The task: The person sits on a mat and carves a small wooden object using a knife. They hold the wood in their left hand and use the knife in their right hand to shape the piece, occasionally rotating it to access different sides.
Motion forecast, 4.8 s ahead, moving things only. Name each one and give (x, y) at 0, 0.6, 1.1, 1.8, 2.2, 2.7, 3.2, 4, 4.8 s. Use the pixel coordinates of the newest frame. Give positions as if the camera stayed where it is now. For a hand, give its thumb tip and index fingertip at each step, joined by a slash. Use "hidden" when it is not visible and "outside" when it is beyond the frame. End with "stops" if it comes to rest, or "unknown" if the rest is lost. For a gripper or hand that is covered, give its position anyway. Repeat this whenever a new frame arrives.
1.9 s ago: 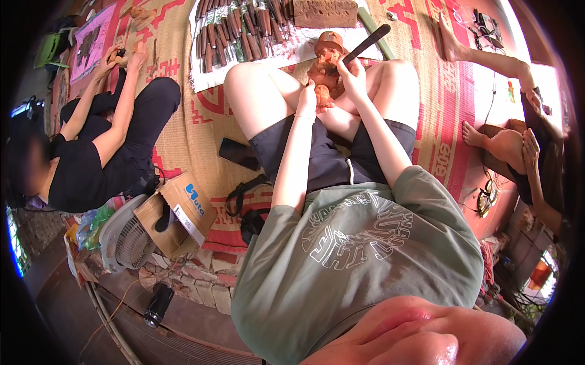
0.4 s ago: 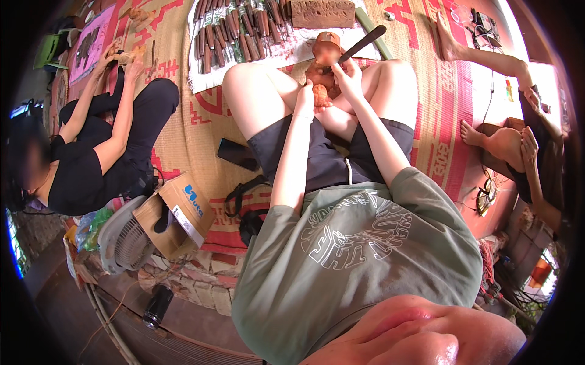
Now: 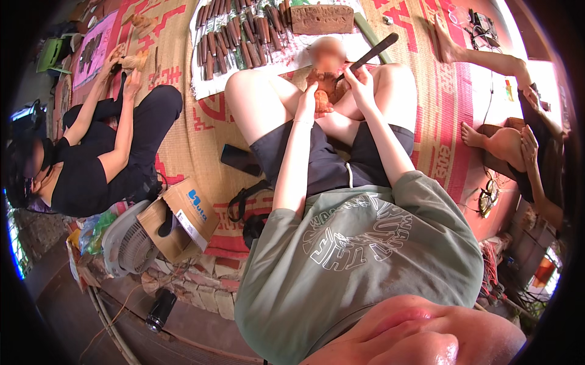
long dark carving knife: (368, 56) (373, 62) (374, 63) (371, 56) (359, 55) (365, 55) (364, 51) (363, 43) (353, 80)
left hand: (314, 81)/(325, 95) (312, 83)/(325, 94) (319, 83)/(327, 92) (328, 86)/(330, 91) (334, 93)/(331, 94) (338, 99)/(337, 96) (338, 98)/(337, 96) (335, 96)/(335, 92) (316, 79)/(308, 72)
right hand: (345, 69)/(346, 70) (348, 72)/(350, 72) (350, 72)/(352, 72) (345, 70)/(347, 70) (336, 76)/(341, 71) (337, 76)/(345, 70) (337, 70)/(344, 65) (343, 65)/(345, 62) (377, 82)/(380, 82)

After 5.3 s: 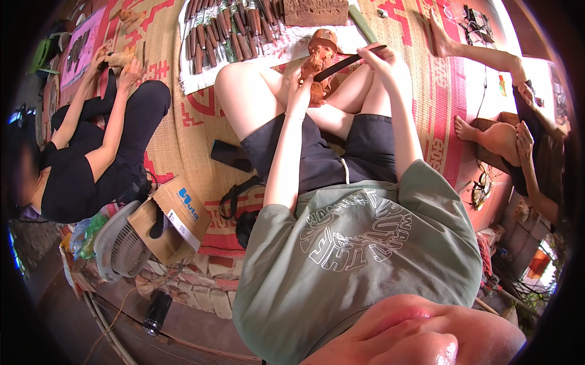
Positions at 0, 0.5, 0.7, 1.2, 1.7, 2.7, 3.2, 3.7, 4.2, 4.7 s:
long dark carving knife: (347, 62) (364, 102) (364, 111) (359, 61) (330, 42) (327, 38) stops
right hand: (358, 53)/(361, 54) (336, 88)/(333, 78) (342, 92)/(339, 82) (327, 72)/(330, 67) (316, 68)/(319, 61) (316, 62)/(317, 58) (315, 63)/(317, 58) (314, 64)/(314, 58) (315, 64)/(315, 56) (316, 64)/(319, 58)

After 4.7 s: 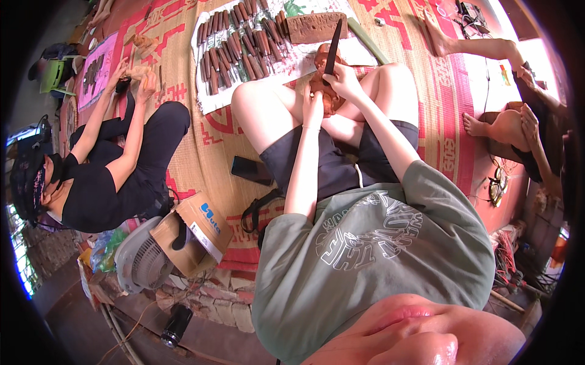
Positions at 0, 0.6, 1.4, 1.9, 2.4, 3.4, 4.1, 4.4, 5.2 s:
carved wooden figurine: (322, 81) (329, 81) (339, 80) (337, 77) (330, 64) (335, 72) stops
long dark carving knife: (333, 51) (388, 72) (377, 108) (384, 103) (389, 97) (366, 102) (368, 109) (372, 99) (369, 102)
left hand: (319, 92)/(310, 82) (327, 93)/(327, 94) (345, 97)/(342, 92) (339, 93)/(345, 93) (337, 86)/(339, 86) (351, 93)/(350, 88) stops
right hand: (324, 78)/(326, 72) (360, 82)/(360, 77) (354, 100)/(357, 94) (361, 93)/(365, 89) (367, 87)/(372, 86) (349, 92)/(351, 88) stops

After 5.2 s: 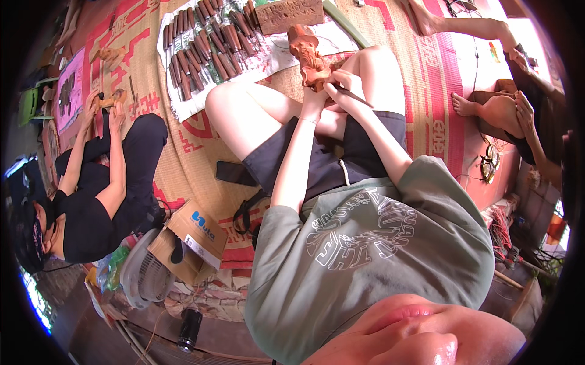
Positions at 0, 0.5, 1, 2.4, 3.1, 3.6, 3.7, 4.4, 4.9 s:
long dark carving knife: (350, 94) (355, 88) (346, 95) (345, 88) (353, 85) (351, 89) (352, 89) (357, 87) (357, 81)

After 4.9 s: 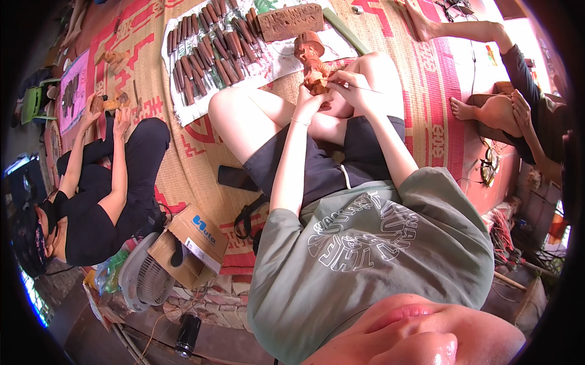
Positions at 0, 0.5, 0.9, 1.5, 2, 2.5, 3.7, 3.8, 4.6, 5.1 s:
long dark carving knife: (356, 87) (356, 87) (350, 97) (350, 98) (350, 94) (350, 91) (347, 94) (346, 96) (345, 98) (344, 91)
left hand: (330, 94)/(327, 87) (328, 92)/(326, 88) (331, 89)/(327, 81) (327, 87)/(312, 80) (327, 86)/(312, 80) (327, 85)/(311, 77) stops
right hand: (330, 85)/(331, 80) (330, 83)/(331, 81) (324, 86)/(322, 79) (323, 83)/(323, 78) (323, 81)/(324, 77) (323, 77)/(323, 74) (321, 80)/(322, 76) (321, 83)/(322, 78) (321, 83)/(322, 80) (321, 78)/(322, 74)

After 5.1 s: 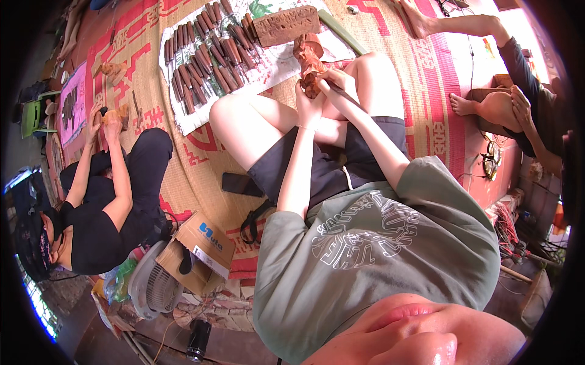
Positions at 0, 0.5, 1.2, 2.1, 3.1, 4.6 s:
long dark carving knife: (344, 95) (349, 94) (349, 101) (352, 93) (352, 100) (359, 91)

